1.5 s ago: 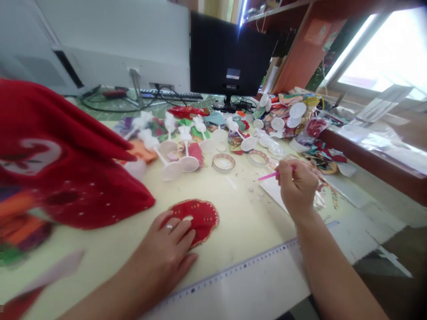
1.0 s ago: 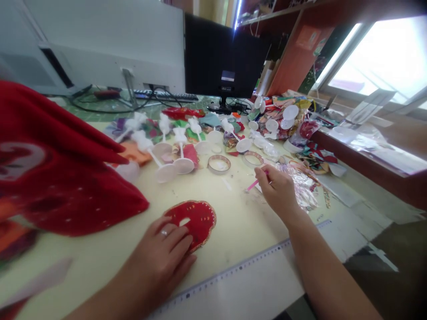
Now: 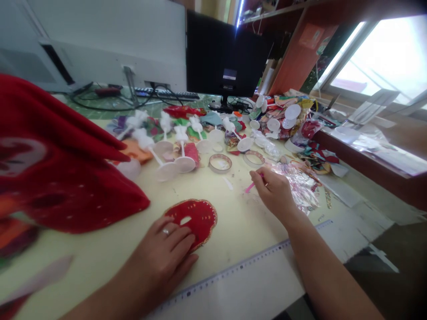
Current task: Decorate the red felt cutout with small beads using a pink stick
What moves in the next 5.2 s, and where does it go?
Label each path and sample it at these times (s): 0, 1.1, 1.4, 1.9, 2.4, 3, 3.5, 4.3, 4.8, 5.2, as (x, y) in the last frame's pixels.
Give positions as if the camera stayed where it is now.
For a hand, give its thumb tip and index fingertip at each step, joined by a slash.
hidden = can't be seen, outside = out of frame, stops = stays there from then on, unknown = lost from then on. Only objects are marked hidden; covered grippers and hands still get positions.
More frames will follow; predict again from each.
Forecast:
pink stick: (253, 185) (220, 223) (220, 224) (207, 239) (203, 239) (206, 235) (215, 234) stops
left hand: (195, 249)/(200, 240) outside/(223, 311) (217, 304)/(214, 280) (216, 313)/(205, 279) (216, 310)/(205, 276) (213, 309)/(205, 277) (212, 310)/(210, 270) (210, 311)/(211, 269) (211, 313)/(213, 267) outside/(211, 263)
right hand: (253, 173)/(258, 184) (225, 207)/(225, 222) (223, 210)/(224, 225) (215, 224)/(215, 238) (210, 227)/(208, 239) (213, 223)/(211, 235) (220, 222)/(222, 236) stops

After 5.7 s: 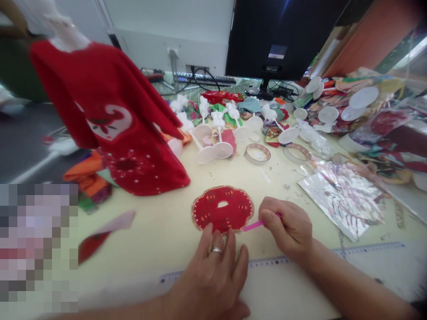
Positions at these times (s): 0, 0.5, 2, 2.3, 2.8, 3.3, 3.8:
pink stick: (260, 223) (262, 223) (247, 222) (247, 222) (247, 222) (250, 221) (257, 210)
left hand: (248, 302)/(246, 248) (249, 300)/(246, 248) (247, 290)/(243, 254) (245, 289)/(243, 254) (246, 288)/(239, 248) (251, 296)/(242, 247) (255, 306)/(241, 249)
right hand: (265, 210)/(267, 229) (268, 210)/(269, 228) (255, 212)/(256, 225) (254, 213)/(255, 226) (254, 213)/(255, 226) (256, 212)/(254, 223) (270, 199)/(265, 211)

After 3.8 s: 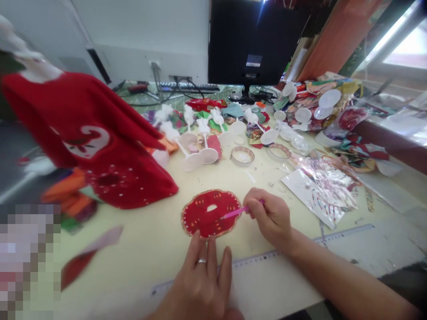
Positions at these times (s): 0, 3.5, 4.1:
pink stick: (240, 211) (291, 161) (246, 196)
left hand: (246, 303)/(230, 250) (232, 260)/(231, 237) (239, 282)/(235, 254)
right hand: (250, 199)/(248, 211) (304, 149)/(291, 160) (261, 175)/(253, 189)

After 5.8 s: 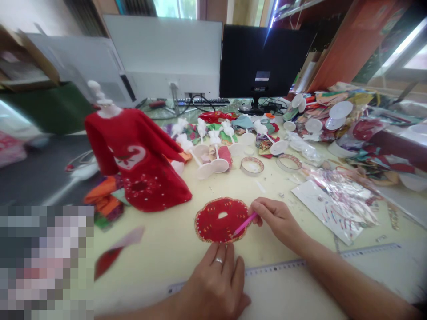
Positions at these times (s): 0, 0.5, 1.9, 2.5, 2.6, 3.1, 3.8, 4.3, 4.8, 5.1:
left hand: (248, 288)/(242, 260) (247, 286)/(241, 260) (245, 284)/(242, 258) (245, 282)/(241, 258) (245, 282)/(241, 258) (246, 283)/(241, 259) (246, 284)/(241, 258) (246, 283)/(240, 259) (244, 278)/(237, 255) (243, 277)/(236, 255)
right hand: (252, 202)/(252, 218) (250, 204)/(250, 221) (248, 209)/(250, 218) (245, 217)/(247, 220) (245, 216)/(247, 220) (245, 211)/(251, 219) (243, 208)/(252, 218) stops

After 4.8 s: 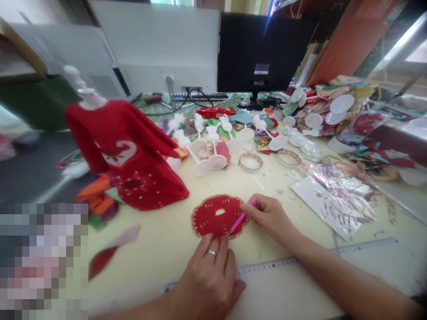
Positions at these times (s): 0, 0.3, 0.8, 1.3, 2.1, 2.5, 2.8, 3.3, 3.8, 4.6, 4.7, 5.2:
pink stick: (242, 217) (242, 217) (243, 220) (258, 211) (324, 171) (308, 175) (301, 177) (290, 182) (289, 181) (252, 211) (249, 213) (247, 215)
left hand: (242, 276)/(235, 252) (241, 275)/(234, 252) (244, 281)/(234, 251) (244, 276)/(234, 254) (239, 265)/(231, 260) (238, 260)/(234, 256) (232, 243)/(237, 241) (226, 244)/(233, 245) (226, 247)/(233, 248) (232, 261)/(230, 258) stops
right hand: (241, 204)/(252, 215) (241, 204)/(252, 215) (242, 209)/(250, 220) (262, 200)/(265, 210) (340, 158)/(328, 170) (316, 160)/(312, 175) (303, 165)/(306, 178) (292, 170)/(294, 182) (293, 168)/(292, 181) (255, 194)/(255, 208) (254, 195)/(254, 209) (251, 198)/(253, 211)

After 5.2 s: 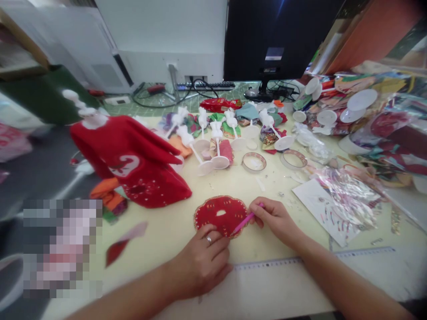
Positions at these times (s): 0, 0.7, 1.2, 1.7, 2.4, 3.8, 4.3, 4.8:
pink stick: (246, 220) (246, 220) (247, 220) (247, 220) (259, 216) (297, 189) (297, 192) (294, 194)
left hand: (228, 261)/(228, 257) (228, 263)/(229, 257) (229, 263)/(229, 256) (231, 263)/(232, 251) (233, 262)/(233, 250) (235, 258)/(238, 248) stops
right hand: (250, 205)/(251, 216) (249, 206)/(251, 217) (250, 207)/(251, 218) (250, 206)/(252, 218) (267, 208)/(265, 218) (302, 178)/(302, 188) (301, 178)/(304, 191) (297, 180)/(302, 193)

